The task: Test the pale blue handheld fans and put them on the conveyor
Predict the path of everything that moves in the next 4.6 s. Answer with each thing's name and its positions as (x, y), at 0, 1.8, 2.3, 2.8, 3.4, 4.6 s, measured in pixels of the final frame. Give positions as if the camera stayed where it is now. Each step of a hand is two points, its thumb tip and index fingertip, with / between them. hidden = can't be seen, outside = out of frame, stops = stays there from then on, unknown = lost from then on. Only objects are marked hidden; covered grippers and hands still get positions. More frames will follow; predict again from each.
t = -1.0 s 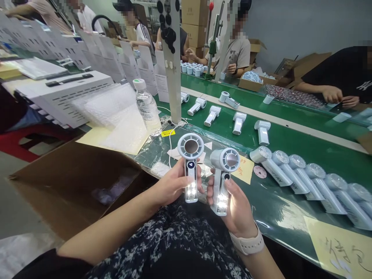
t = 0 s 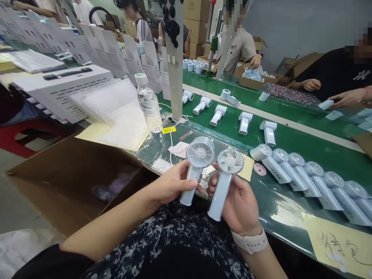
pale blue handheld fan: (195, 169) (155, 155) (147, 135) (206, 155) (319, 203) hidden
pale blue handheld fan: (224, 181) hidden (322, 216) (247, 178) (345, 221) hidden
pale blue handheld fan: (245, 122) (245, 122) (245, 122) (245, 122) (245, 122) (268, 127)
pale blue handheld fan: (269, 132) (269, 132) (269, 132) (269, 132) (269, 132) (282, 128)
left hand: (199, 182)/(204, 164) (186, 157)/(182, 148) (167, 133)/(163, 125) (219, 170)/(215, 155) (223, 167)/(220, 150) (203, 165)/(208, 162)

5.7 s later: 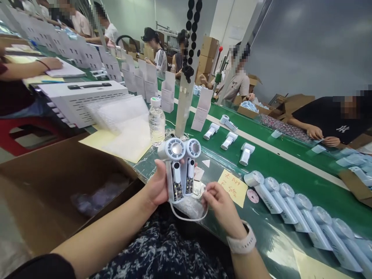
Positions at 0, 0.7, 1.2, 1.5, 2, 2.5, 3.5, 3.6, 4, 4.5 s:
pale blue handheld fan: (174, 167) (180, 169) (182, 177) (183, 167) (192, 175) (199, 180) (195, 184) (195, 184) (195, 181) (200, 190)
pale blue handheld fan: (191, 164) (196, 164) (200, 169) (198, 162) (234, 194) (228, 193) (228, 200) (228, 201) (229, 200) (225, 205)
white charging cable: (187, 219) (182, 227) (179, 228) (206, 218) (180, 172) stops
left hand: (161, 158)/(186, 164) (168, 160)/(188, 170) (169, 179)/(193, 182) (183, 166)/(198, 161) (205, 191)/(207, 173) (207, 196)/(208, 183) (205, 197)/(204, 191) (204, 197)/(204, 191) (206, 193)/(205, 187) (201, 187)/(204, 182)
right hand: (203, 190)/(202, 194) (188, 206)/(184, 219) (199, 201)/(193, 220) (223, 197)/(219, 194) (230, 202)/(226, 193) (223, 201)/(220, 191) (227, 205)/(220, 201) (228, 205)/(221, 202) (228, 203)/(222, 197) (235, 198)/(222, 197)

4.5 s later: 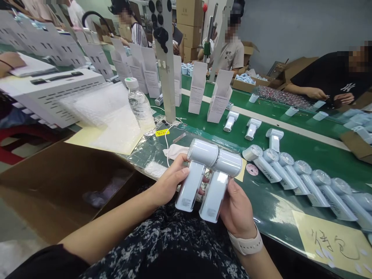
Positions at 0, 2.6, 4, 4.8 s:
pale blue handheld fan: (195, 172) (160, 175) (360, 230) hidden
pale blue handheld fan: (219, 183) (321, 215) outside hidden
pale blue handheld fan: (274, 139) (274, 139) (274, 139) (329, 101)
pale blue handheld fan: (253, 128) (253, 128) (253, 128) (299, 111)
left hand: (190, 169)/(196, 163) (179, 161)/(177, 155) (199, 165)/(201, 155) (199, 161)/(199, 161)
right hand: (228, 175)/(214, 175) (285, 210)/(271, 193) outside (268, 137)/(271, 136)

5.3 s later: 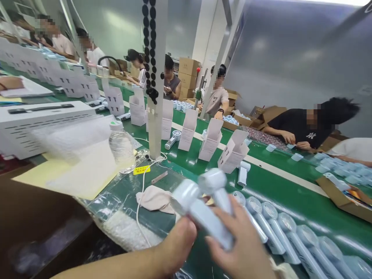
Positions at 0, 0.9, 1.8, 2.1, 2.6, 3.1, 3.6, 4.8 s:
pale blue handheld fan: (219, 194) (89, 252) (134, 204) (153, 198) (146, 206) (145, 212) (182, 197) (193, 236)
pale blue handheld fan: (201, 211) (59, 274) (113, 218) (130, 212) (124, 217) (119, 234) (161, 242) (153, 229)
pale blue handheld fan: (244, 173) (257, 191) (145, 197) stops
white charging cable: (145, 236) (145, 236) outside hidden hidden outside (125, 215) hidden
left hand: (189, 223)/(205, 204) (36, 258)/(76, 264) (77, 229)/(119, 216) (69, 225)/(130, 221) (64, 228)/(124, 228) (33, 274)/(121, 247) outside/(167, 240) (147, 275)/(158, 241)
right hand: (213, 238)/(213, 209) (273, 185)/(259, 190) (185, 219)/(182, 223) outside outside (139, 269)/outside (183, 248)/(184, 222) (179, 266)/(180, 246)

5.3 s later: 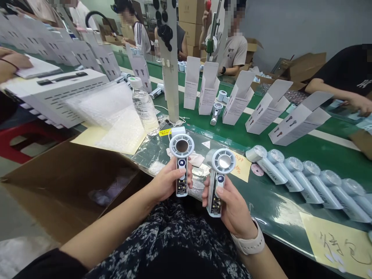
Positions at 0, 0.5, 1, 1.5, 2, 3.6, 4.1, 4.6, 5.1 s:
pale blue handheld fan: (219, 180) (218, 179) (225, 179) (216, 185) (223, 191) (223, 207) (307, 222) (293, 192) (370, 200)
pale blue handheld fan: (182, 163) (184, 164) (186, 169) (193, 174) (188, 173) (194, 201) (165, 189) (152, 144) (116, 140)
left hand: (190, 168)/(189, 161) (190, 173)/(190, 169) (197, 176)/(193, 168) (188, 173)/(191, 165) (183, 162)/(199, 183) (195, 190)/(200, 181) (181, 177)/(179, 166) (159, 154)/(159, 149) (164, 149)/(154, 137)
right hand: (215, 182)/(209, 180) (216, 181)/(210, 178) (225, 175)/(219, 177) (224, 175)/(211, 175) (229, 175)/(218, 180) (212, 212)/(220, 184) (261, 187)/(260, 185) (275, 190)/(254, 184) (314, 197)/(302, 186)

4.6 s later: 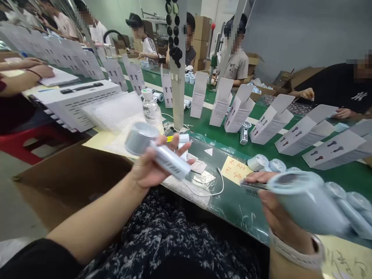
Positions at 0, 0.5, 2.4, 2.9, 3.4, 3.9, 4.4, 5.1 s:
pale blue handheld fan: (288, 198) (352, 205) outside hidden hidden hidden hidden hidden
pale blue handheld fan: (157, 151) (125, 146) outside hidden hidden hidden hidden hidden
pale blue handheld fan: (183, 143) (183, 143) hidden (166, 140) (189, 155) (165, 147) (172, 154) (166, 156)
pale blue handheld fan: (245, 133) (245, 133) (245, 133) (261, 136) (229, 144) (181, 143) (193, 148) (185, 150)
white charging cable: (203, 195) (203, 195) (203, 195) (203, 195) (203, 195) (199, 199) (164, 210) (167, 210)
left hand: (167, 161)/(166, 156) (171, 156)/(162, 144) unknown
right hand: (275, 199)/(255, 193) (313, 206)/(301, 196) (347, 173)/(355, 170) (254, 143)/(256, 141) (236, 162)/(233, 153) (214, 174)/(217, 178) (181, 193)/(180, 205) (190, 185)/(188, 205)

